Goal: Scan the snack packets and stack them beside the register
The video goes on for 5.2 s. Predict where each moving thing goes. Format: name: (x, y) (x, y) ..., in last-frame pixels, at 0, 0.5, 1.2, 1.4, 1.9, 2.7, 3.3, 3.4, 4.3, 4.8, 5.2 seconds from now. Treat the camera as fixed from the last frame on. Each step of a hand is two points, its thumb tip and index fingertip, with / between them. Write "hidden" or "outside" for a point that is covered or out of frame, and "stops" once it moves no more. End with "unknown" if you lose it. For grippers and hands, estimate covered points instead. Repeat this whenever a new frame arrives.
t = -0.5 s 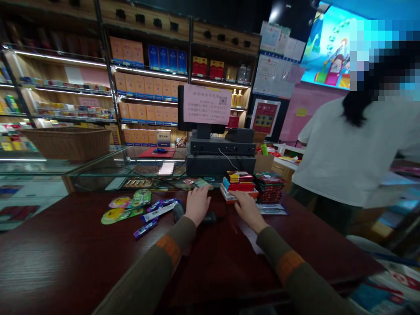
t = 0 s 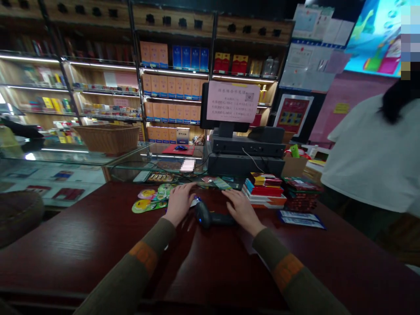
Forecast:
long blue and white snack packet: (194, 202) (194, 202) (187, 195) (191, 191) (199, 194) (203, 193) (204, 193) (204, 193) (198, 189) stops
left hand: (193, 194)/(197, 185) (184, 204)/(184, 197) (179, 202)/(181, 191) (184, 197)/(185, 184) (198, 199)/(199, 186) (195, 198)/(197, 190) (192, 198)/(194, 190) (192, 198)/(193, 190) (184, 196)/(185, 188) stops
right hand: (229, 202)/(221, 192) (214, 199)/(207, 191) (210, 198)/(204, 191) (208, 195)/(203, 183) (205, 199)/(200, 190) (212, 197)/(208, 191) (215, 199)/(210, 191) (218, 198)/(213, 190) (218, 228)/(215, 207) (218, 225)/(213, 209) (216, 223)/(211, 205)

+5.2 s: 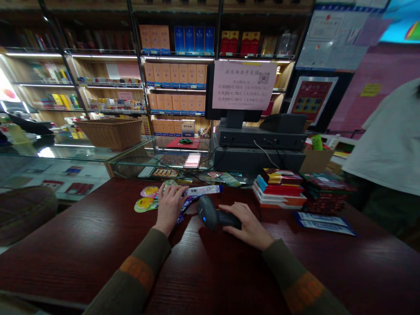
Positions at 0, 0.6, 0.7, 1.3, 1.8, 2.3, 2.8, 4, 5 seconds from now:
long blue and white snack packet: (202, 190) (203, 190) (203, 190) (203, 190) (210, 190) (219, 195) (231, 192) (289, 204) (317, 220)
left hand: (188, 195)/(189, 187) (188, 195)/(190, 187) (188, 195)/(189, 187) (187, 194)/(188, 186) (192, 195)/(193, 186) (201, 199)/(203, 190) (214, 191)/(214, 192) (271, 207)/(275, 199) (305, 226)/(305, 217)
right hand: (224, 227)/(218, 207) (222, 230)/(218, 211) (223, 229)/(218, 211) (224, 237)/(218, 212) (236, 203)/(230, 193) (243, 200)/(238, 197) (258, 195)/(254, 192) (319, 205)/(315, 204) (353, 224)/(349, 219)

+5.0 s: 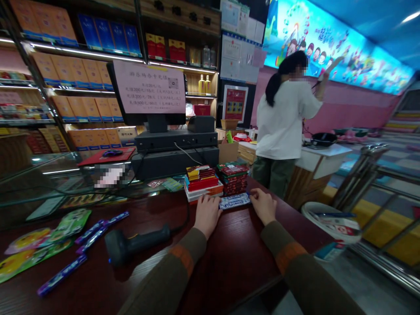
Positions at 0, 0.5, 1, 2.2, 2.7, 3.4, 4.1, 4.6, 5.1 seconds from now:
purple candy stick pack: (115, 220) (115, 220) (115, 220) (115, 220) (115, 220) (115, 220) (116, 220) (124, 212) (123, 213)
left hand: (221, 211)/(221, 204) (223, 212)/(220, 204) (220, 211)/(218, 201) (170, 209)/(170, 205) (125, 209)/(127, 207) (95, 223)/(100, 218) (105, 226)/(108, 218) (108, 221)/(109, 211) (108, 221)/(110, 215)
right hand: (253, 196)/(251, 193) (252, 196)/(251, 192) (252, 194)/(251, 192) (208, 202)/(203, 197) (173, 206)/(168, 203) (142, 213)/(136, 212) (142, 215)/(137, 214) (139, 212)/(133, 202) (130, 213)/(128, 208)

